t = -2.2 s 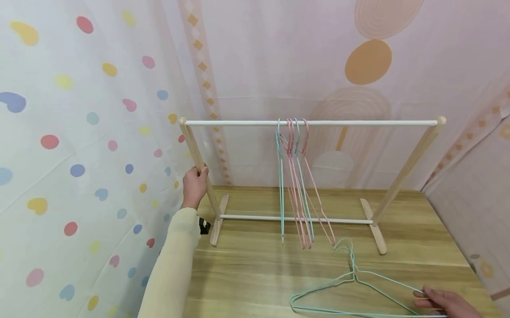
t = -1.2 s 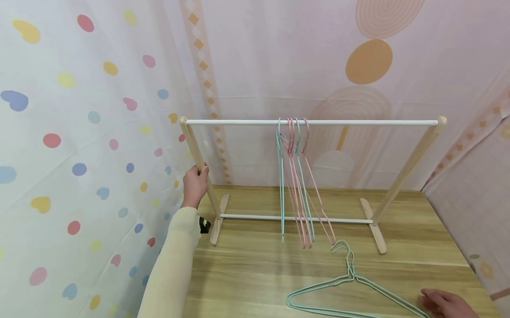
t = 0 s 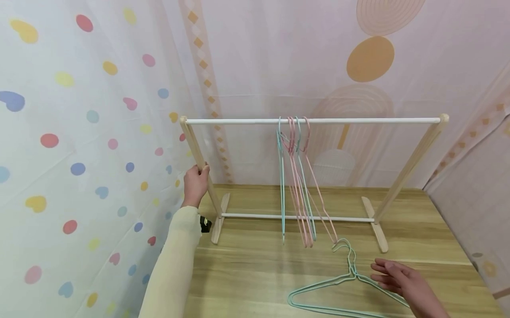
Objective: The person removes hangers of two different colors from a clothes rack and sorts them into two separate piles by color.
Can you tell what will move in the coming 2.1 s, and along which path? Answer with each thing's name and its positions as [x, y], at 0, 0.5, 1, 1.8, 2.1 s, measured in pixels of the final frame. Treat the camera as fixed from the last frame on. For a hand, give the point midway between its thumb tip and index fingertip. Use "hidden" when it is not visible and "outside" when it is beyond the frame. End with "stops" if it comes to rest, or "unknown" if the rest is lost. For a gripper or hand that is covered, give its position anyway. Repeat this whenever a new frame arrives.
right hand: [364, 259] [346, 247] [333, 230] [314, 208] [310, 209]

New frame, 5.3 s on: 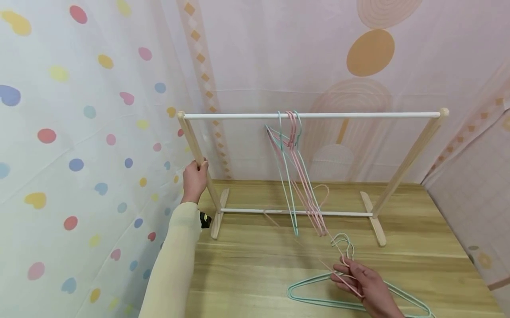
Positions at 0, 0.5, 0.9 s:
pink wire hanger: [312, 233] [281, 244] [262, 259]
right hand: [332, 259] [308, 268] [289, 274]

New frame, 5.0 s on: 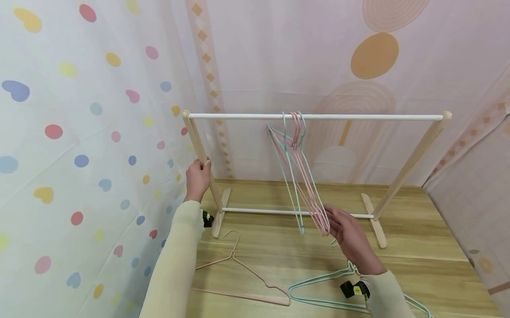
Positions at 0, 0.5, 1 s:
right hand: [316, 206] [308, 198] [310, 197]

